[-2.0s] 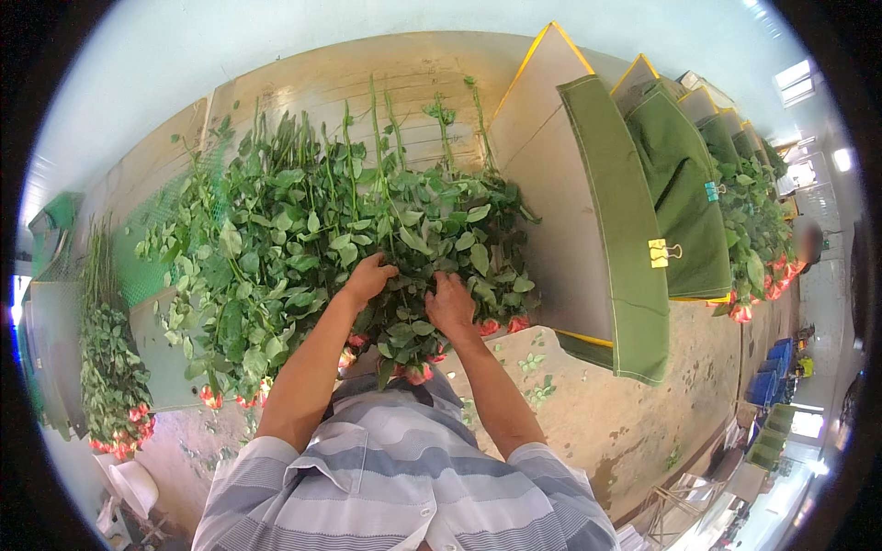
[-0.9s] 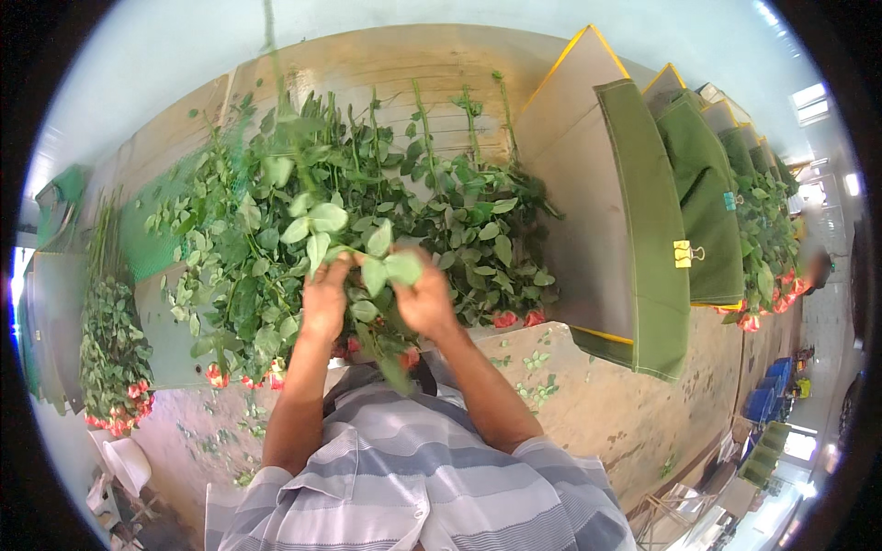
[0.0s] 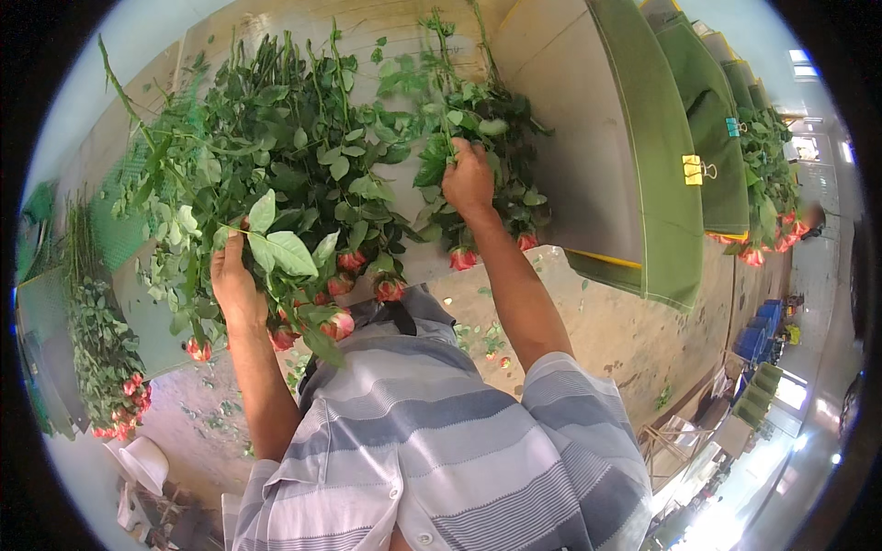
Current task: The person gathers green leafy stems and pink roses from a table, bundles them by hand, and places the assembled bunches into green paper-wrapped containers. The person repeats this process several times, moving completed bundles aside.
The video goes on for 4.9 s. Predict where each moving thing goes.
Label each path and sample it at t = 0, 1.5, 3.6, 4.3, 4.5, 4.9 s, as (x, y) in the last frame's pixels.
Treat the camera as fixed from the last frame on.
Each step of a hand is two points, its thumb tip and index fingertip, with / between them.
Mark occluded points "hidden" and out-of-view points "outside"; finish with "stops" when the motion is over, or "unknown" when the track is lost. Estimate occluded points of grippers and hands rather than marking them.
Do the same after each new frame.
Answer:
long-stemmed pink rose: (220, 220) (223, 212) (228, 223) (213, 223) (227, 213) (148, 279)
long-stemmed pink rose: (444, 138) (474, 125) hidden hidden hidden hidden
long-stemmed pink rose: (351, 158) (351, 158) (375, 167) (487, 126) (517, 118) (485, 123)
left hand: (231, 231)/(244, 218) (248, 234)/(259, 222) (246, 233)/(260, 222) (223, 243)/(239, 227) (230, 238)/(242, 224) (146, 308)/(154, 295)
right hand: (452, 168)/(454, 144) (484, 169)/(495, 157) (382, 216)/(391, 197) (491, 163)/(502, 146) (529, 162)/(543, 151) (451, 173)/(459, 153)

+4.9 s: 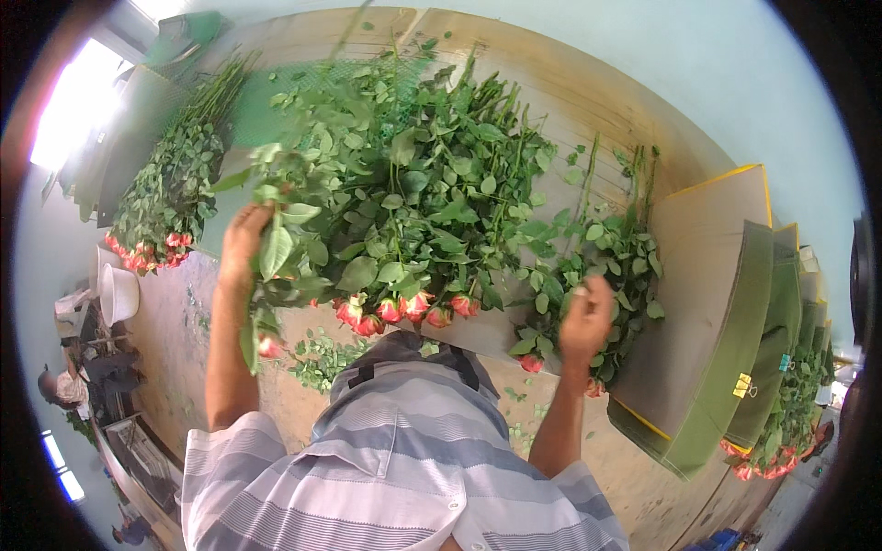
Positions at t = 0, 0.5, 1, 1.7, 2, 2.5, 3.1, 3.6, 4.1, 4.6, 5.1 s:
long-stemmed pink rose: (289, 186) (308, 179) (313, 179) (313, 179) (313, 179) (313, 179) hidden hidden hidden hidden hidden
long-stemmed pink rose: (397, 207) (403, 202) (565, 255) (558, 262) (603, 276) (627, 268) (627, 268) (627, 268) hidden hidden hidden
long-stemmed pink rose: hidden hidden hidden (438, 199) (438, 199) (426, 193) (493, 205) (540, 245) (539, 248) (276, 152) (276, 173)
left hand: (271, 207)/(283, 203) (276, 194)/(269, 183) (391, 231)/(397, 211) (500, 308)/(503, 295) (488, 305)/(494, 294) (422, 233)/(409, 212) (473, 247)/(482, 235) (520, 283)/(521, 281) (524, 283)/(527, 274) (269, 183)/(274, 175) (358, 206)/(355, 198)
right hand: (580, 292)/(593, 280) (404, 218)/(420, 215) (553, 294)/(550, 293) (538, 295)/(540, 293) (593, 302)/(587, 303) (615, 298)/(626, 287) (539, 275)/(538, 264) (574, 329)/(569, 320) (587, 324)/(588, 312) (535, 291)/(535, 279) (470, 248)/(500, 235)

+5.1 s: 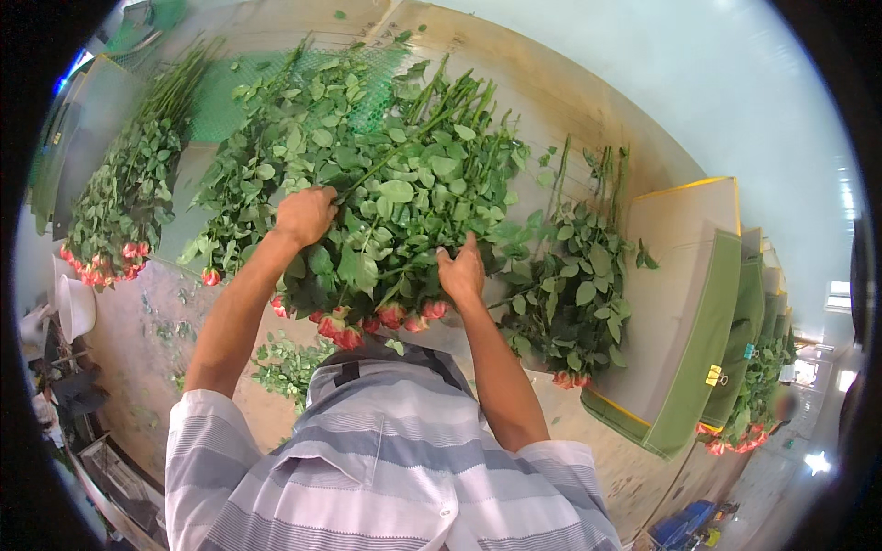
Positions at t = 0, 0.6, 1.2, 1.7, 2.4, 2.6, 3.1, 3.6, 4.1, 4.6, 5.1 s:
long-stemmed pink rose: (358, 186) (326, 180) (477, 208) (480, 227) (499, 219) (578, 253) (599, 269) (599, 269) hidden hidden hidden
long-stemmed pink rose: (482, 227) (501, 235) (530, 263) (527, 259) (524, 249) (524, 249) (524, 249) (524, 249) hidden hidden hidden
long-stemmed pink rose: hidden hidden hidden hidden hidden hidden hidden (410, 196) (434, 184) (478, 222) (481, 250)
long-stemmed pink rose: hidden hidden hidden hidden hidden hidden hidden (456, 228) (479, 233) (513, 260) (520, 260)
left hand: (330, 208)/(326, 199) (327, 189)/(322, 178) (475, 248)/(471, 230) (478, 266)/(471, 256) (513, 247)/(511, 249) (565, 273)/(559, 263) (436, 248)/(422, 221) (417, 229)/(406, 212) (430, 222)/(430, 202) (482, 252)/(475, 240) (496, 301)/(502, 288)
right hand: (443, 250)/(471, 237) (487, 263)/(490, 258) (518, 303)/(525, 291) (508, 309)/(522, 289) (534, 308)/(557, 278) (569, 321)/(593, 288) (598, 329)/(625, 313) (431, 251)/(437, 242) (465, 259)/(468, 254) (488, 285)/(490, 272) (520, 303)/(526, 298)

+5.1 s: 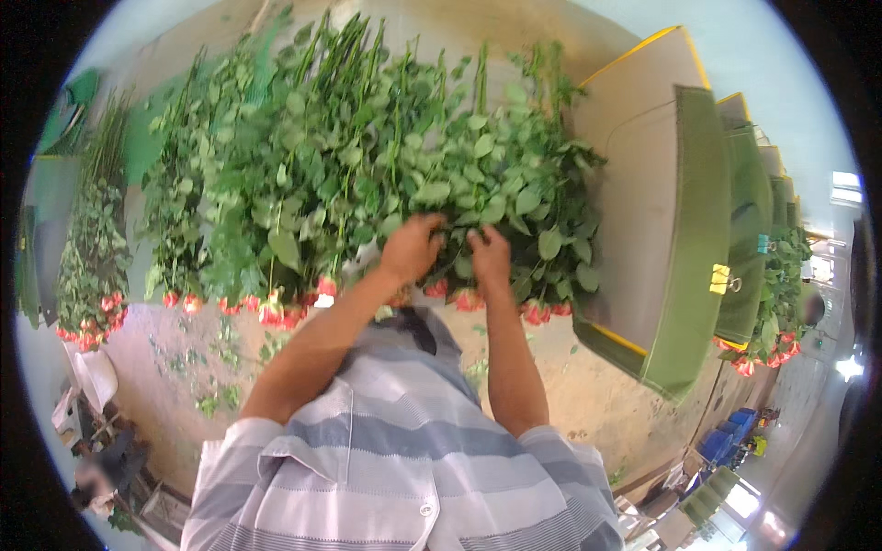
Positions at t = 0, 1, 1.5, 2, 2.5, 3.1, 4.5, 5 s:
long-stemmed pink rose: (407, 186) (372, 178) (384, 181) (385, 186) (395, 189) (390, 183) (403, 178) (366, 179)
long-stemmed pink rose: (462, 186) (421, 180) (418, 187) (418, 187) (422, 193) (422, 187) (425, 181) (390, 180)
left hand: (439, 237)/(442, 220) (386, 227)/(375, 214) (391, 235)/(386, 215) (401, 231)/(396, 219) (410, 230)/(397, 221) (395, 228)/(385, 220) (422, 218)/(405, 217) (354, 230)/(353, 222)
right hand: (472, 233)/(482, 225) (418, 224)/(432, 209) (415, 233)/(420, 229) (418, 231)/(421, 226) (416, 236)/(418, 228) (422, 239)/(429, 224) (422, 233)/(424, 217) (402, 239)/(388, 222)

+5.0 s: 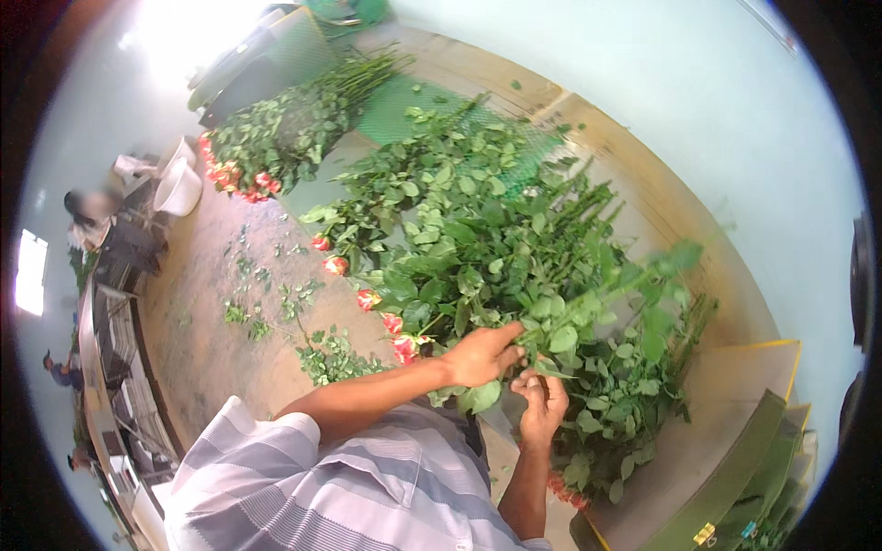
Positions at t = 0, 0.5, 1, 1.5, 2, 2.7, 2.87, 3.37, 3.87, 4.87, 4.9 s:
long-stemmed pink rose: (551, 324) (235, 117) (198, 42) hidden hidden hidden hidden hidden hidden hidden hidden
long-stemmed pink rose: (565, 337) (247, 117) (204, 40) hidden hidden hidden hidden hidden hidden hidden hidden
long-stemmed pink rose: hidden hidden hidden hidden (549, 333) (568, 339) (561, 345) (557, 346) (560, 346) (563, 339) (564, 339)
long-stemmed pink rose: hidden hidden hidden hidden hidden (546, 286) (538, 289) (541, 285) (558, 312) (548, 316) (549, 316)
left hand: (518, 349)/(517, 342) (228, 184)/(226, 173) (193, 55)/(193, 51) unknown
right hand: (535, 379)/(535, 359) (531, 363)/(537, 354) (460, 408)/(477, 411) (416, 395)/(429, 396) (522, 348)/(530, 351) (539, 375)/(537, 377) (535, 375)/(536, 375) (534, 380)/(539, 380) (531, 381)/(537, 376) (537, 376)/(539, 375) (539, 379)/(542, 379)

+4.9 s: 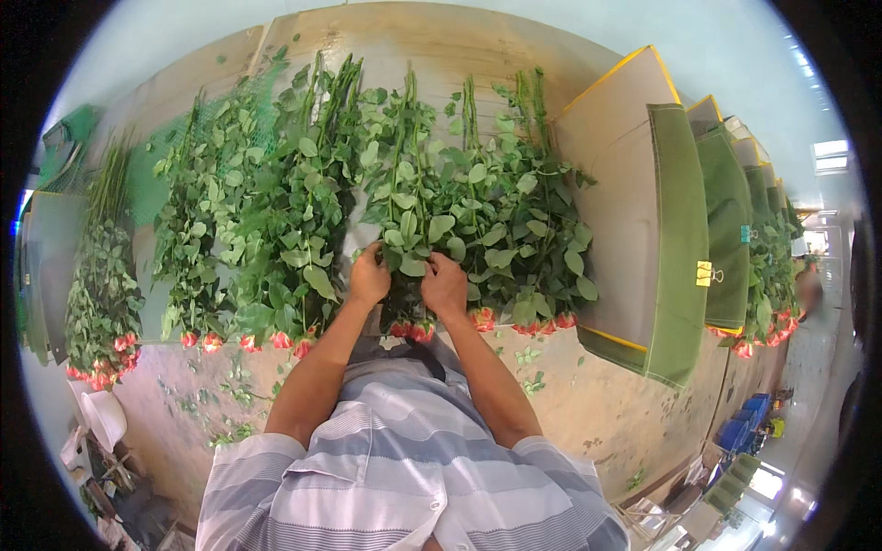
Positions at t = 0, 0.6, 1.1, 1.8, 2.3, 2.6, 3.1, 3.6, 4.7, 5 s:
long-stemmed pink rose: (420, 214) (436, 215) (560, 215) (548, 212) (548, 212) hidden hidden hidden hidden hidden
long-stemmed pink and cream rose: hidden hidden hidden (275, 224) (242, 217) (234, 223) (386, 208) (385, 203) (389, 211) (248, 226)
long-stemmed pink rose: hidden hidden hidden (347, 216) (394, 193) (426, 196) (437, 214) (436, 205) (444, 211) (448, 207)
left hand: (384, 264)/(384, 246) (382, 255)/(385, 245) (341, 232)/(340, 221) (287, 252)/(284, 232) (257, 242)/(246, 228) (248, 241)/(243, 224) (389, 248)/(374, 234) (391, 248)/(377, 231) (401, 249)/(390, 244) (241, 258)/(246, 244)
right hand: (429, 264)/(432, 261) (443, 258)/(454, 248) (567, 269)/(563, 256) (334, 242)/(337, 236) (389, 226)/(398, 219) (417, 227)/(414, 223) (413, 256)/(422, 248) (416, 245)/(419, 241) (442, 243)/(446, 238) (443, 242)/(451, 234)

